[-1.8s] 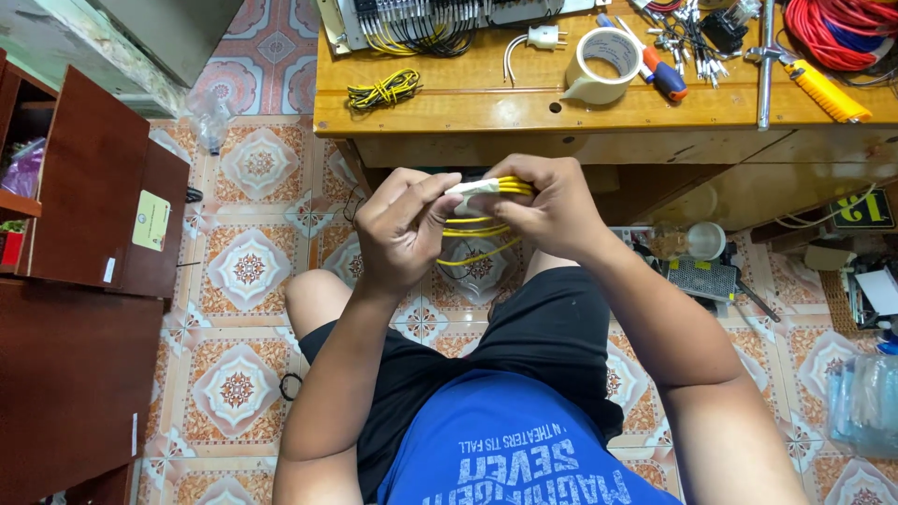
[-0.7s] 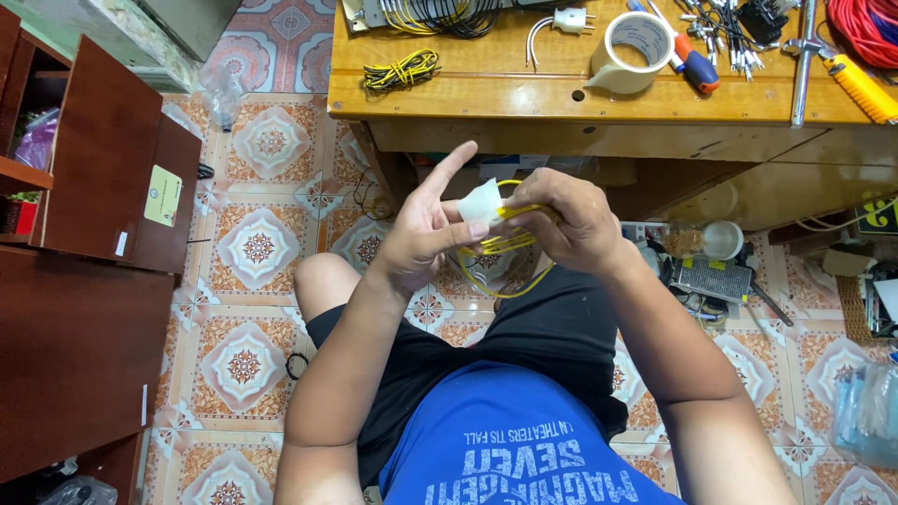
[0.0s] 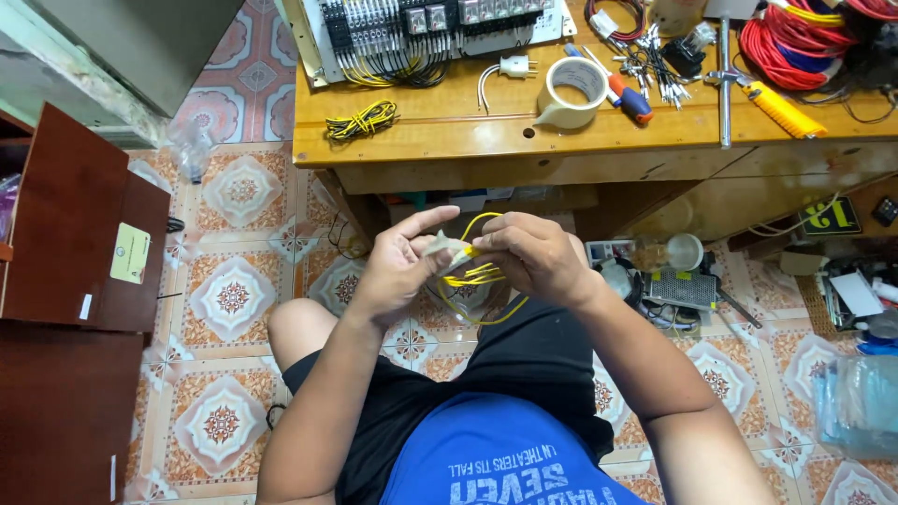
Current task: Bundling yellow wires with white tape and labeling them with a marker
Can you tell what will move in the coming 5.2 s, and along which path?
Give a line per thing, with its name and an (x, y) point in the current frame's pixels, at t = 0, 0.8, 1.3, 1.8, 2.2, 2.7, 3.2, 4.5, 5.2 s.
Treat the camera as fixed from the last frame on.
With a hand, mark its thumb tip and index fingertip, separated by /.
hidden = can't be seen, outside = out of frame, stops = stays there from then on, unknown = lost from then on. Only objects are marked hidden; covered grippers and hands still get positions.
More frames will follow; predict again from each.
yellow wire coil: (480, 269) (473, 268) (472, 260) (466, 245) (466, 261) (460, 295) (455, 271) (451, 255) (453, 252)
left hand: (460, 252)/(455, 206) (448, 234)/(451, 225) (448, 251)/(459, 265) (459, 260)/(463, 243) (456, 249)/(461, 236) (450, 336)/(461, 324) (436, 263)/(441, 248) (397, 248)/(405, 285) (431, 229)/(444, 253)
right hand: (481, 254)/(480, 249) (474, 228)/(477, 219) (464, 262)/(469, 255) (465, 252)/(474, 246) (470, 249)/(477, 242) (449, 304)/(461, 302) (450, 264)/(452, 254) (481, 223)/(474, 233) (473, 223)/(464, 243)

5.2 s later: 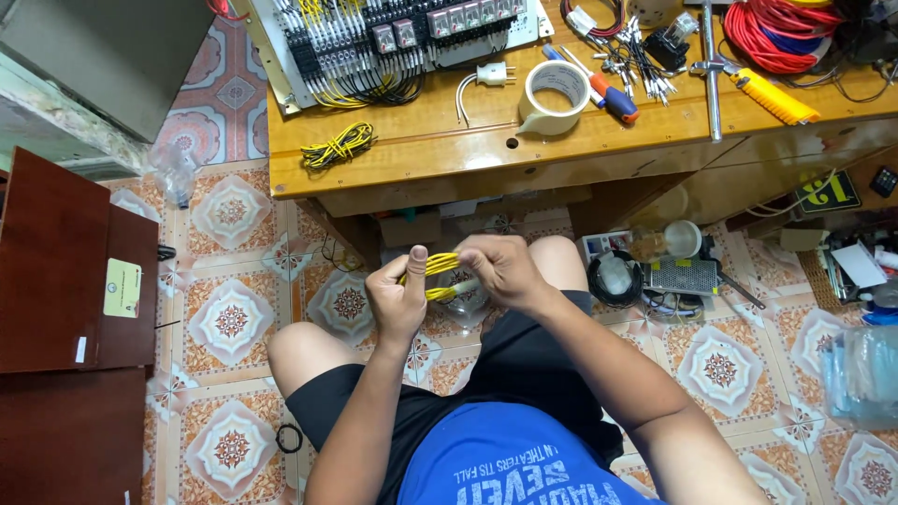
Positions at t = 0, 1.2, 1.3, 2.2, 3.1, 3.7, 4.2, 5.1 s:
yellow wire coil: (442, 275) (443, 274) (446, 274) (460, 317) (456, 276) (430, 275) (452, 288) (466, 298)
roll of white masking tape: (554, 97) (554, 97) (554, 97) (556, 94) (451, 212) (459, 207) (482, 239) (493, 249)
left hand: (417, 253)/(433, 275) (442, 272)/(442, 280) (433, 263)/(438, 281) (455, 296)/(461, 272) (467, 213)/(443, 173) (476, 208)/(478, 194) (483, 210)/(493, 201) (495, 213)/(508, 211)
right hand: (459, 245)/(452, 265) (466, 233)/(456, 247) (466, 236)/(456, 251) (568, 62)/(576, 60) (499, 184)/(504, 180) (489, 204)/(489, 190) (500, 208)/(499, 209) (510, 211)/(513, 217)

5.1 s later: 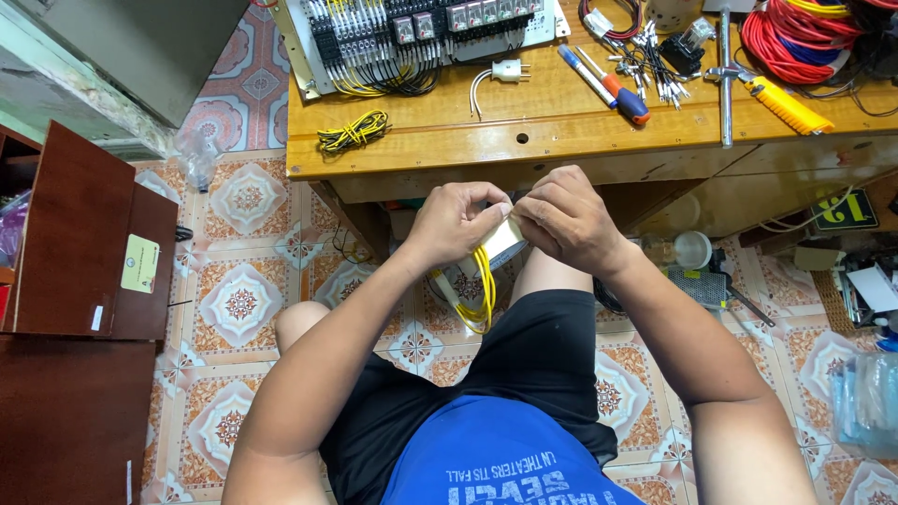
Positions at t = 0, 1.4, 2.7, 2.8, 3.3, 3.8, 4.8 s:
yellow wire coil: (469, 288) (433, 263) (420, 217) (418, 221) (422, 224) (428, 218) (435, 258)
roll of white masking tape: (498, 241) (516, 174) (555, 102) stops
torn strip of white tape: hidden (563, 87) (435, 238) (441, 242) (438, 240) (430, 248) (428, 277)
left hand: (502, 206)/(515, 205) (387, 215)/(415, 220) (395, 249)/(408, 216) (407, 250)/(415, 220) (398, 247)/(408, 218) (402, 264)/(417, 219) (419, 267)/(420, 257)
right hand: (516, 204)/(519, 209) (538, 174)/(583, 77) (423, 231)/(431, 221) (419, 240)/(426, 230) (425, 231)/(431, 225) (416, 241)/(423, 230) (438, 255)/(437, 250)

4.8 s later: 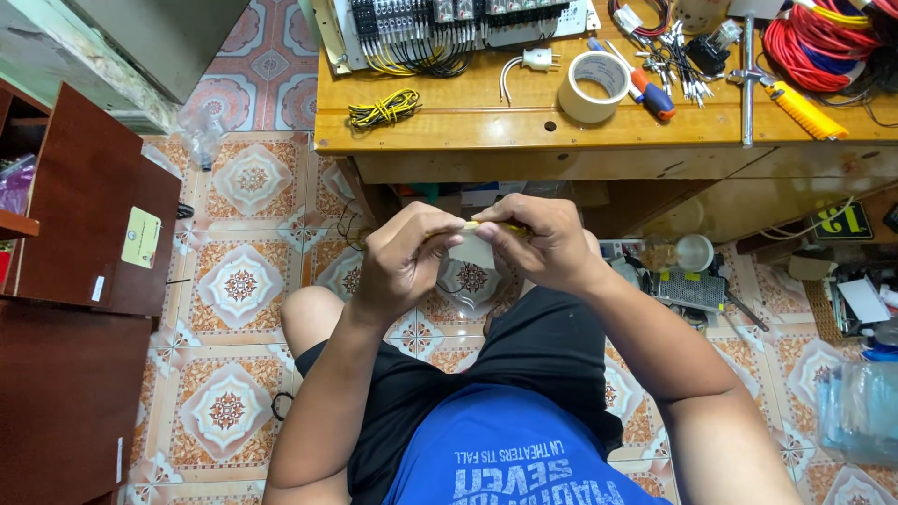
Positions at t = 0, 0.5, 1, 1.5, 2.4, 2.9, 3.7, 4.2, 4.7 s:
yellow wire coil: (480, 229) (487, 228) (469, 227) (467, 251) (475, 232) (469, 229) stops
torn strip of white tape: (471, 247) (478, 231) (465, 212) (465, 228) (458, 212) (461, 204) (460, 216) stops
left hand: (466, 234)/(468, 225) (468, 229)/(471, 213) (469, 226)/(463, 217) (471, 268)/(438, 173) (473, 226)/(447, 173) (472, 218)/(459, 174) (456, 207)/(454, 178) (462, 217)/(459, 182) (456, 213)/(448, 179)
right hand: (480, 227)/(479, 222) (489, 218)/(483, 215) (482, 224)/(482, 214) (485, 240)/(480, 240) (481, 225)/(489, 209) (491, 212)/(491, 204) (485, 217)/(476, 216) (474, 223)/(471, 217) (469, 229)/(468, 223)

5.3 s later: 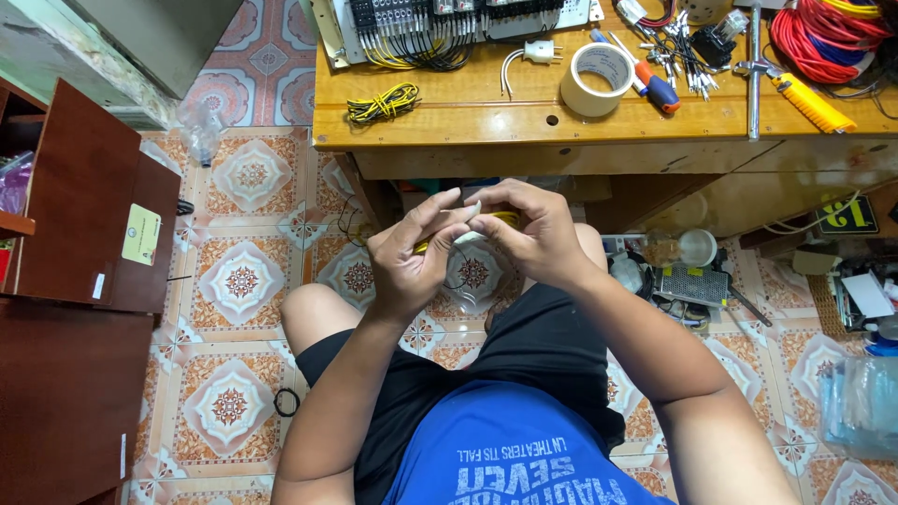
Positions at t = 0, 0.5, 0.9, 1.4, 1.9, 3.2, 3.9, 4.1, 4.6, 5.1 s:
yellow wire coil: (467, 230) (469, 236) (477, 253) (471, 274) (473, 263) (474, 263) (495, 295) (481, 258) (478, 237) (469, 240)
torn strip of white tape: (467, 212) (466, 221) (470, 229) (473, 250) (468, 250) (470, 240) (484, 253) hidden hidden hidden
left hand: (471, 222)/(461, 188) (471, 230)/(471, 209) (460, 235)/(474, 218) (451, 257)/(465, 245) (470, 255)/(428, 273) (467, 246)/(455, 242) (484, 263)/(478, 251) (446, 231)/(444, 229) (443, 229)/(459, 222) (411, 243)/(452, 249)
right hand: (471, 219)/(472, 204) (479, 218)/(482, 214) (479, 228)/(480, 224) (488, 248)/(479, 256) (497, 262)/(488, 268) (493, 241)/(489, 229) (510, 263)/(510, 248) (503, 265)/(501, 203) (522, 220)/(506, 202) (494, 213)/(477, 200)

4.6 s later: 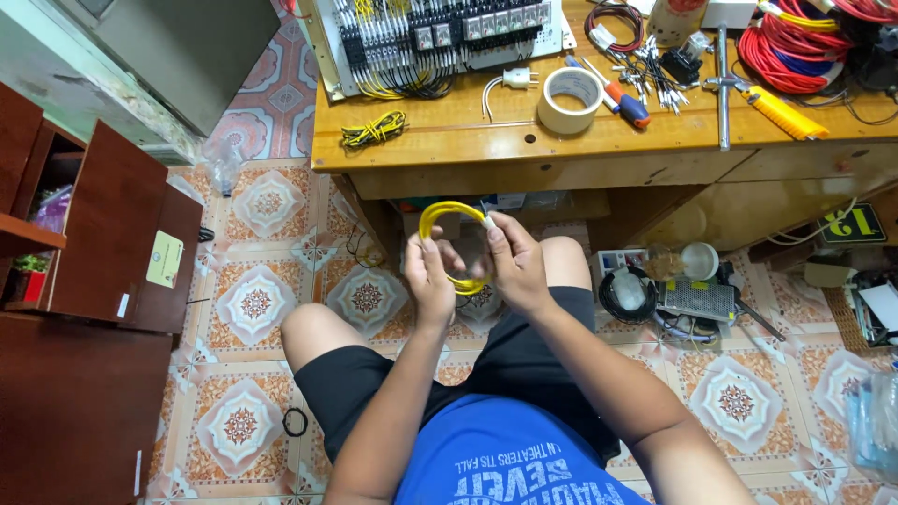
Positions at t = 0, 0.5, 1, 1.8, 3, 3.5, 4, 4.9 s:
yellow wire coil: (456, 247) (450, 253) (451, 255) (457, 247) (462, 121) (466, 116) (464, 117) (460, 123)
white marker with blue cap: (593, 83) (593, 83) (593, 83) (593, 83) (593, 83) (593, 83) (594, 65) (515, 298)
torn strip of white tape: hidden hidden (454, 244) (456, 245) (466, 145) (469, 141) (466, 143) (464, 149)
left hand: (423, 240)/(439, 234) (398, 256)/(435, 261) (445, 249)/(445, 245) (429, 258)/(442, 236) (466, 149)/(462, 139) (465, 143)/(463, 135) (456, 148)/(454, 130) (498, 307)/(506, 309)
right hand: (495, 230)/(481, 214) (470, 225)/(455, 214) (453, 241)/(450, 232) (476, 234)/(470, 232) (685, 171)/(680, 166) (619, 114)/(623, 103) (608, 85)/(628, 87) (500, 300)/(500, 300)

